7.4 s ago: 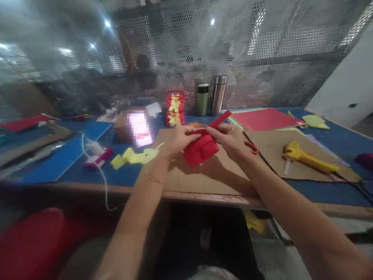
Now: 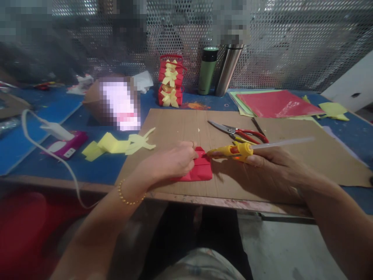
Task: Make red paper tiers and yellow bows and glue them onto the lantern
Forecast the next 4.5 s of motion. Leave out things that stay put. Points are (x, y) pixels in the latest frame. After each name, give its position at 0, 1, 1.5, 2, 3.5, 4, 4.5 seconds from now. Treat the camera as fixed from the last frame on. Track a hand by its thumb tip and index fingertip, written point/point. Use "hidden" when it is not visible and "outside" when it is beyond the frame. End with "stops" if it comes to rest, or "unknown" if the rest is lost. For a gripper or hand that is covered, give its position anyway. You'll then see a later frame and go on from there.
yellow hot glue gun: (242, 152) (306, 158) (338, 160) stops

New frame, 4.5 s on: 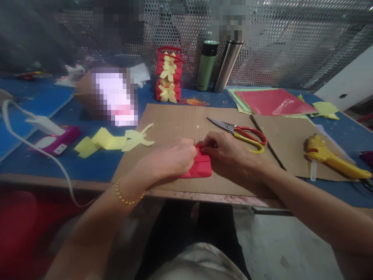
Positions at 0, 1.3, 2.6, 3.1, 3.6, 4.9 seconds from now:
right hand: (202, 150)/(203, 150) (215, 143)/(211, 148) (207, 152)/(206, 159) (207, 152)/(206, 160) (207, 152)/(206, 160) (206, 153)/(201, 157)

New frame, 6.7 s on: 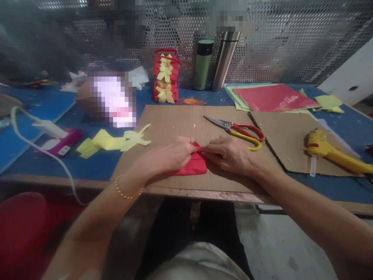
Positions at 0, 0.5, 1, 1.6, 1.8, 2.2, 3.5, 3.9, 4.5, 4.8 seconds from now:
red paper pouch with strip handle: (194, 162) (194, 163) (194, 163) (194, 162) (190, 162) (186, 157) (197, 146) (202, 137) (209, 147) (201, 131)
left hand: (193, 153)/(197, 158) (191, 152)/(194, 158) (191, 151)/(195, 158) (192, 151)/(195, 157) (192, 145)/(198, 149) (190, 131)/(193, 135) (206, 147)/(206, 129) (194, 132)/(196, 132) (204, 145)/(203, 143) (193, 127)/(196, 122)
right hand: (203, 153)/(202, 158) (203, 154)/(201, 160) (203, 154)/(201, 160) (207, 144)/(205, 151) (204, 150)/(201, 149) (205, 147)/(203, 146) (211, 138)/(211, 147) (218, 124)/(222, 139) (219, 120)/(218, 143) (227, 122)/(207, 129)

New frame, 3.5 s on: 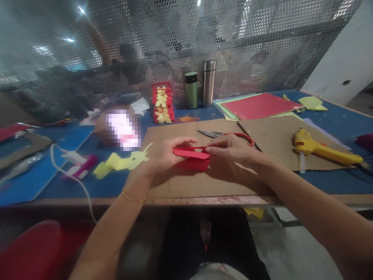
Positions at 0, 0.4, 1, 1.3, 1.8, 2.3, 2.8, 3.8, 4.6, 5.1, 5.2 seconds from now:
red paper pouch with strip handle: (192, 158) (196, 150) (201, 157) (193, 144) (197, 142) (196, 144) (196, 143) (194, 141) (203, 141) stops
left hand: (198, 158)/(198, 143) (188, 146)/(191, 145) (197, 156)/(197, 154) (186, 142)/(189, 137) (186, 137)/(192, 135) (188, 141)/(190, 136) (182, 138)/(184, 134) (189, 143)/(192, 137) (193, 146)/(188, 134) (205, 157)/(205, 149) (208, 157)/(209, 151)
right hand: (202, 149)/(206, 157) (206, 137)/(213, 149) (204, 135)/(209, 153) (209, 136)/(198, 142) (203, 143)/(205, 141) (201, 144)/(206, 144) (202, 143)/(205, 143) (204, 136)/(205, 143) (209, 135)/(211, 137) (205, 140)/(207, 139) (204, 140)/(205, 139)

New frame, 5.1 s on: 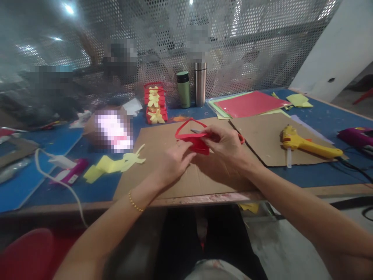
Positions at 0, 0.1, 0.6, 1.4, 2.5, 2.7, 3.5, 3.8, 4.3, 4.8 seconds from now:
red paper pouch with strip handle: (195, 142) (194, 143) (180, 131) (184, 138) (182, 139) stops
left hand: (197, 156)/(197, 149) (200, 157)/(201, 150) (192, 137)/(191, 137) (191, 142)/(194, 147) (194, 142)/(196, 148) (195, 143)/(196, 150) (195, 144)/(195, 147) (195, 144)/(194, 145) (196, 146)/(198, 145) (192, 144)/(194, 148)
right hand: (196, 140)/(198, 139) (196, 140)/(197, 139) (200, 136)/(198, 121) (192, 151)/(187, 140) (190, 146)/(192, 144) (188, 147)/(191, 144) (188, 147)/(191, 147) (187, 151)/(191, 145) (191, 151)/(190, 142) (190, 150)/(189, 144)

